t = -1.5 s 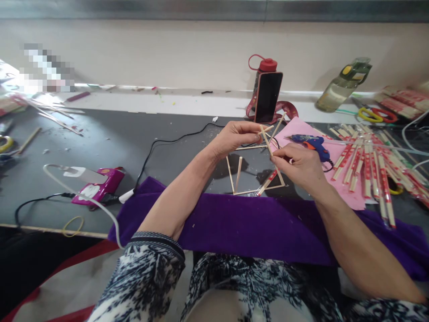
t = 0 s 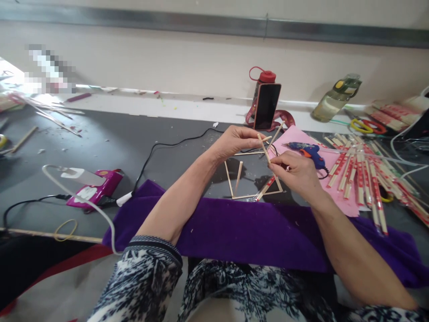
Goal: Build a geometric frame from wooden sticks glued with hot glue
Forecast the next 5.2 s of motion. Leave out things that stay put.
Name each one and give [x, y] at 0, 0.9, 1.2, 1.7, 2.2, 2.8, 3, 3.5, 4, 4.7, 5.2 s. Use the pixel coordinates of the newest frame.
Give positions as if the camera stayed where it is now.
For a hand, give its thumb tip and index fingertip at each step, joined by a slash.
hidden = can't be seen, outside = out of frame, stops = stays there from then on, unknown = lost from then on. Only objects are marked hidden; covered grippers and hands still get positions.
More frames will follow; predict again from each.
left hand: [265, 144]/[267, 142] [264, 145]/[267, 143] [264, 145]/[268, 143] [265, 145]/[268, 143] [264, 144]/[267, 143] [267, 146]/[269, 145] [267, 146]/[268, 146] [266, 144]/[269, 135] [263, 144]/[265, 135] [261, 153]/[259, 147] [260, 153]/[261, 144]
right hand: [272, 165]/[269, 168] [281, 163]/[271, 157] [276, 154]/[269, 131] [280, 156]/[274, 138] [266, 160]/[262, 153] [266, 153]/[267, 140] [262, 151]/[265, 134] [257, 147]/[264, 129] [257, 144]/[266, 132] [259, 150]/[267, 133] [256, 153]/[262, 135]

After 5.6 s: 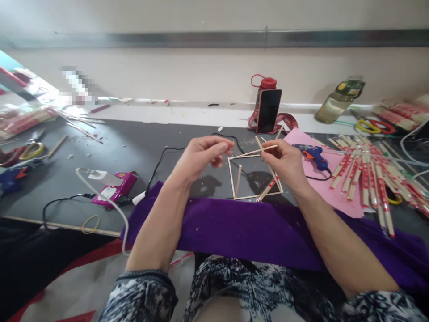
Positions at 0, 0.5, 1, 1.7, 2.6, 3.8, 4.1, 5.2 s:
left hand: [230, 147]/[234, 145] [248, 164]/[247, 161] [253, 164]/[251, 162] [254, 163]/[249, 152] [258, 160]/[256, 157] [261, 162]/[261, 160] stops
right hand: [261, 153]/[262, 148] [263, 155]/[262, 149] [260, 157]/[261, 148] [259, 163]/[257, 154] [259, 164]/[255, 159] [261, 164]/[258, 156] [260, 164]/[266, 156] [261, 164]/[265, 159]

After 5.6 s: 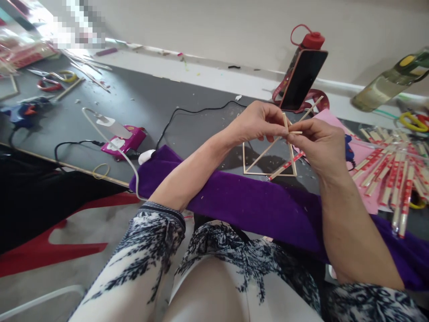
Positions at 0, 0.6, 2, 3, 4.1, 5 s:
right hand: [286, 136]/[289, 132] [283, 137]/[289, 131] [288, 135]/[292, 130] [287, 135]/[292, 129] [308, 119]/[315, 97] [313, 112]/[311, 105]

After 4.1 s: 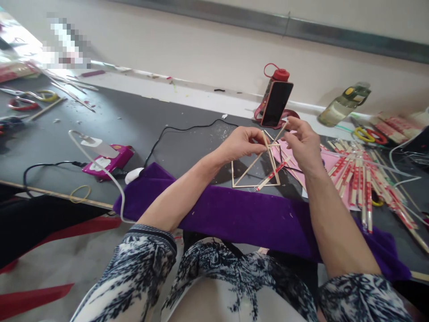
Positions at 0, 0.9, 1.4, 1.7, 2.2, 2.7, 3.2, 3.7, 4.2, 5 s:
right hand: [285, 135]/[288, 118] [288, 130]/[286, 124] [270, 158]/[271, 156] [272, 159]/[273, 160] [277, 159]/[278, 160] [271, 160]/[271, 160] [271, 159]/[271, 158] [266, 151]/[269, 140] stops

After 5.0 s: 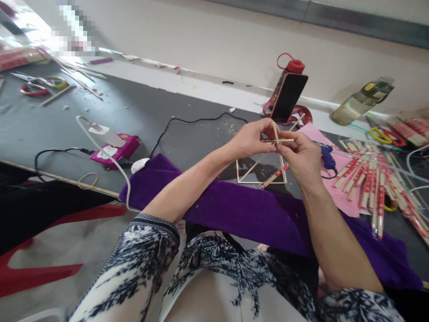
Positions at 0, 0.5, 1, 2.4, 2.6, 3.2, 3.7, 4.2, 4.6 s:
left hand: [278, 150]/[278, 138] [274, 149]/[278, 136] [273, 149]/[278, 133] [229, 144]/[233, 143] [232, 143]/[238, 144] [235, 142]/[242, 142] [236, 142]/[239, 146] [237, 142]/[241, 144] [238, 140]/[241, 141]

